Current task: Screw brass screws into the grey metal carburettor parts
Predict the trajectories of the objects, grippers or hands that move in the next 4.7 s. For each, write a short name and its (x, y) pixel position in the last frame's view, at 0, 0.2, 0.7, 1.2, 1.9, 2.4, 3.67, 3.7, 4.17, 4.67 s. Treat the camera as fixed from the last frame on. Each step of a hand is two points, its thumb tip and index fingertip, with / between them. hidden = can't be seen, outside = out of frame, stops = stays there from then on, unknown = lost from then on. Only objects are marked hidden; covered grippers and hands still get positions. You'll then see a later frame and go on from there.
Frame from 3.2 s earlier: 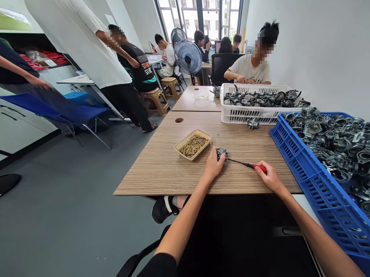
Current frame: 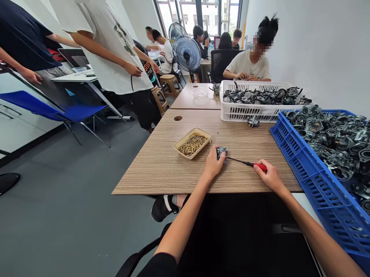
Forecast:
grey metal carburettor part: (222, 154) (222, 154) (222, 153) (222, 154) (222, 153) (221, 152) (220, 154) (220, 154) (221, 155) (260, 162)
red-handled screwdriver: (250, 164) (250, 164) (250, 162) (250, 162) (250, 164) (255, 158) (248, 153) stops
left hand: (223, 152)/(221, 149) (223, 152)/(221, 149) (223, 152)/(221, 149) (223, 152)/(220, 149) (223, 151)/(221, 149) (222, 151)/(220, 145) (225, 159)/(214, 141) (225, 159)/(214, 141) (224, 158)/(217, 144) (218, 154)/(215, 147)
right hand: (253, 165)/(258, 170) (253, 165)/(258, 170) (256, 165)/(259, 167) (256, 165)/(259, 166) (255, 165)/(257, 168) (262, 159)/(263, 166) (209, 153)/(214, 148) (210, 153)/(215, 148) (212, 151)/(222, 151) (254, 157)/(261, 155)

